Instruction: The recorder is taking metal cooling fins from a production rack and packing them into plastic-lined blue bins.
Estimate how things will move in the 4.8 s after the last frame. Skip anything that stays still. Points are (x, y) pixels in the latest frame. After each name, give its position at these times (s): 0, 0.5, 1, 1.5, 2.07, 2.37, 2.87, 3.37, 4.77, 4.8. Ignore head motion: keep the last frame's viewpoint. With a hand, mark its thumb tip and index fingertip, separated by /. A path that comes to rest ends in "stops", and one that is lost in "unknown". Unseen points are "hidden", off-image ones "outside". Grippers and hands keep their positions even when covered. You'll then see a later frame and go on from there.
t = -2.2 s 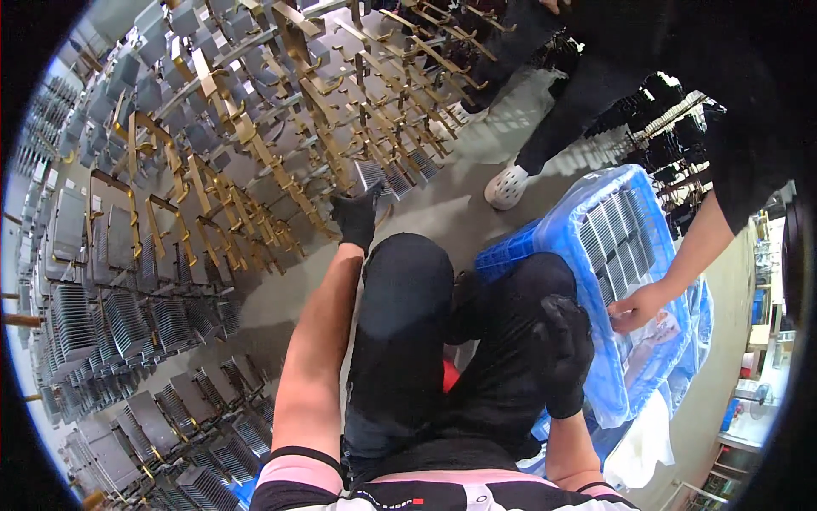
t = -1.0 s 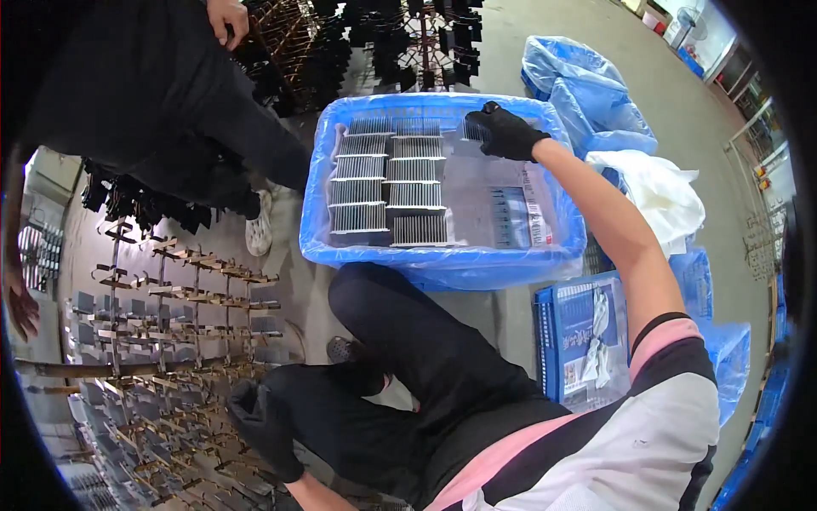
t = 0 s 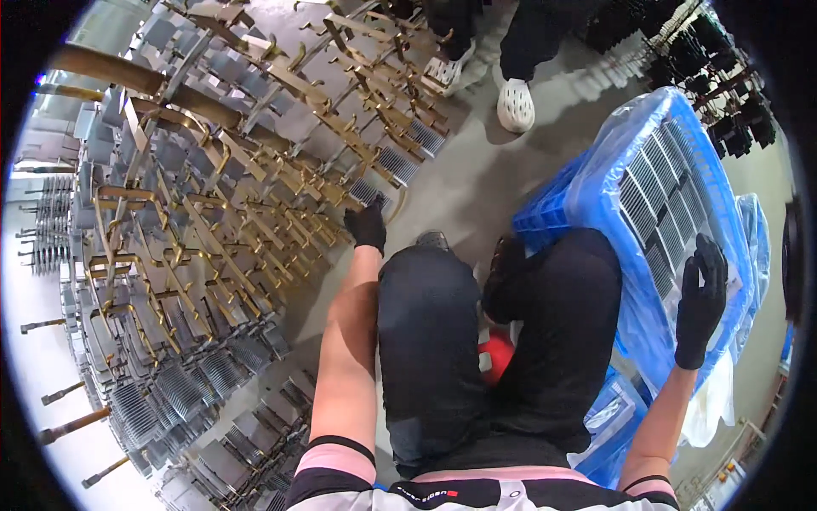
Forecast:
silver finned heat sink: (366, 192) (333, 193) (348, 186) (338, 267) (711, 273) (699, 251) (665, 217) hidden (691, 230) (691, 230)
silver finned heat sink: (397, 166) (397, 166) (397, 166) (397, 166) (397, 166) (397, 166) (397, 166) (367, 163) hidden hidden
left hand: (361, 200)/(352, 195) (347, 204)/(333, 205) (365, 195)/(328, 212) (349, 294)/(333, 293) (462, 359)/(413, 337) (319, 272)/(311, 262) (301, 260)/(305, 261) (383, 174)/(370, 182) (607, 294)/(606, 226) (621, 310)/(633, 252)
right hand: (685, 257)/(692, 236) (671, 243)/(678, 221) (677, 239)/(682, 218) (640, 320)/(662, 292) (687, 330)/(736, 277) (693, 273)/(708, 240) (671, 242)/(679, 207) (687, 249)/(698, 226) (621, 346)/(661, 243) (628, 350)/(673, 245)

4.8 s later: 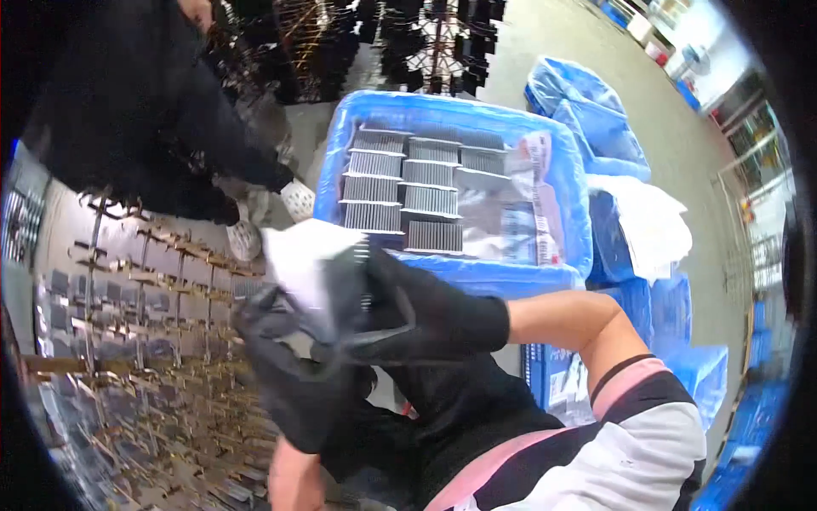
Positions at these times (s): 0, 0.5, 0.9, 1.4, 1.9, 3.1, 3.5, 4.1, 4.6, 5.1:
silver finned heat sink: (319, 275) (527, 190) (526, 192) (518, 192) (528, 195) (477, 195) stops
silver finned heat sink: (264, 280) (264, 280) (264, 280) (249, 288) (272, 277) (541, 190) (489, 215) (490, 220) (490, 220) (481, 228)
left hand: (340, 313)/(295, 290) (267, 302)/(268, 303) (300, 315)/(289, 293) (266, 291)/(258, 293) (293, 295)/(274, 289) (446, 332)/(418, 303) (369, 351)/(346, 339) (393, 350)/(371, 341) (392, 353)/(375, 347) (394, 364)/(379, 357)
right hand: (372, 329)/(357, 244) (529, 208)/(518, 164) (544, 208)/(522, 173) (508, 205)/(491, 171) (512, 206)/(494, 173) (567, 224)/(573, 167) (512, 237)/(506, 200) (537, 168)/(528, 148) (540, 177)/(531, 160) (505, 222)/(501, 219)

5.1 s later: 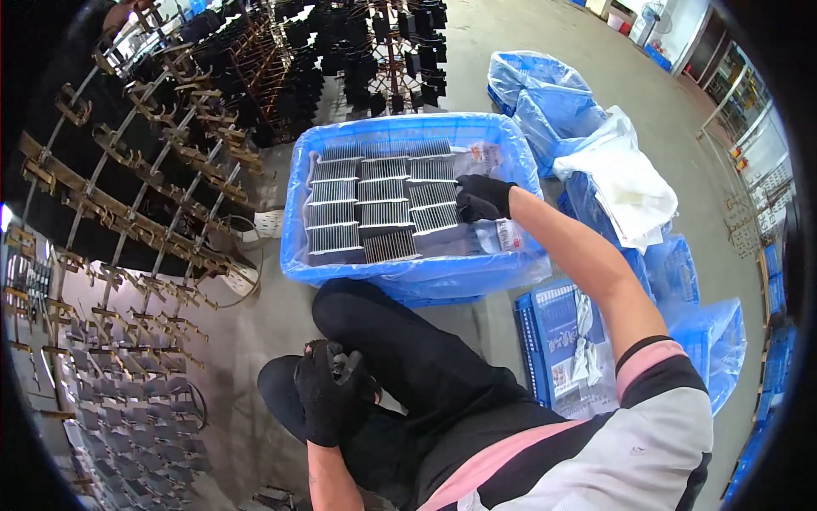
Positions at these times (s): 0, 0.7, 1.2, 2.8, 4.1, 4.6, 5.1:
left hand: (356, 357)/(339, 352) (351, 371)/(333, 368) (350, 370)/(336, 368) (349, 377)/(335, 371) (334, 365)/(322, 354) (322, 347)/(304, 339) (290, 417)/(265, 416)
right hand: (460, 207)/(455, 205) (448, 245)/(461, 193) (415, 266)/(380, 252) (432, 181)/(425, 181) (519, 205)/(496, 186) (427, 173)/(409, 150) (311, 351)/(295, 334)

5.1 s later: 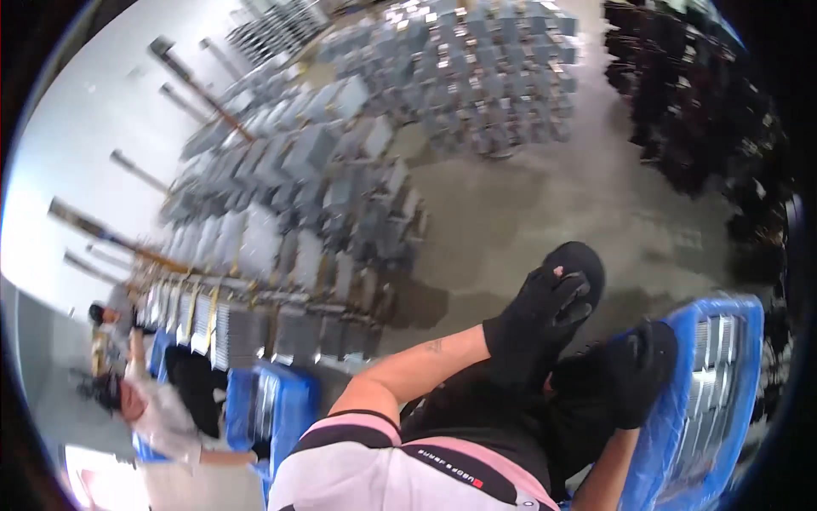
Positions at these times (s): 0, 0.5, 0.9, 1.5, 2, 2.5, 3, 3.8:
metal rack loaded with heat sinks: (262, 294) (262, 294) (262, 294) (262, 294) (262, 294) (244, 310) (271, 325) (417, 268)
left hand: (576, 315)/(580, 292) (511, 325)/(508, 295) (542, 310)/(550, 281) (519, 329)/(508, 303) (225, 430)/(218, 419) (130, 270)/(131, 257) (148, 275)/(150, 280) (249, 86)/(255, 123)
right hand: (630, 341)/(641, 325) (614, 317)/(621, 297) (594, 319)/(600, 303) (616, 324)/(614, 309) (575, 339)/(567, 316) (294, 306)/(294, 308) (293, 309)/(295, 315) (568, 193)/(569, 219)

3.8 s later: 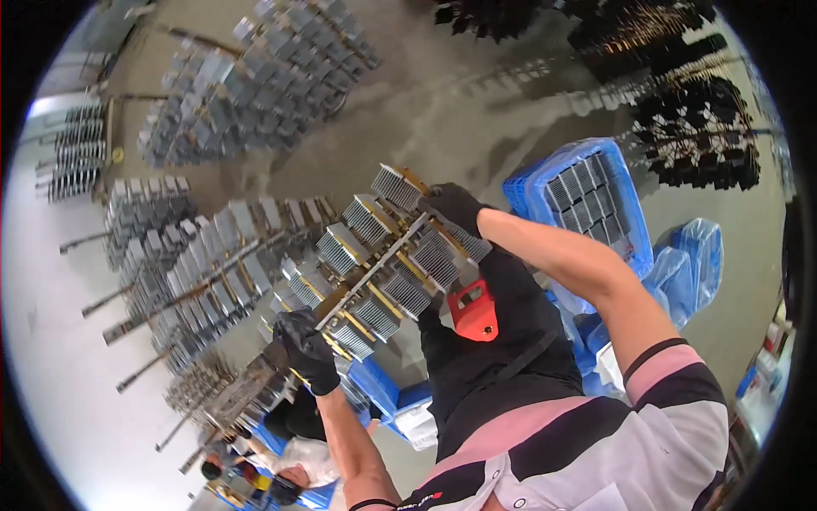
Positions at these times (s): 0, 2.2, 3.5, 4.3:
metal rack loaded with heat sinks: (370, 268) (536, 241) stops
left hand: (280, 321)/(304, 328) (442, 232)/(432, 213) (523, 220)/(528, 203) (528, 119)/(532, 116)
right hand: (420, 202)/(428, 205) (368, 293)/(367, 292) (576, 136)/(567, 122) (527, 114)/(510, 101)

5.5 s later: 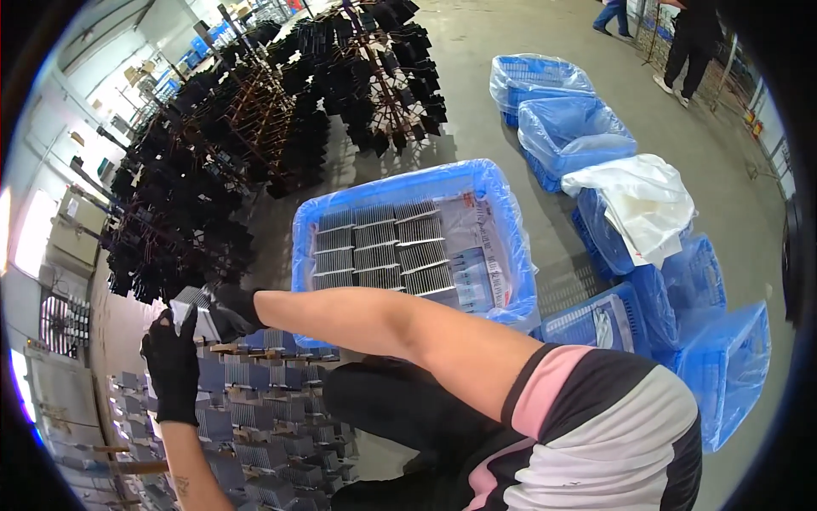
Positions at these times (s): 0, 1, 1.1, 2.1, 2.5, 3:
silver finned heat sink: (199, 314) (385, 345) (395, 327) (438, 197) (437, 199) hidden
left hand: (182, 341)/(177, 313) (381, 359)/(349, 335) (385, 357)/(350, 332) (362, 458)/(359, 452) (374, 458)/(369, 453) (270, 461)/(244, 451)
right hand: (198, 300)/(199, 314) (426, 349)/(387, 309) (428, 339)/(392, 301) (450, 201)/(432, 190) (452, 207)/(433, 191) (259, 335)/(241, 325)

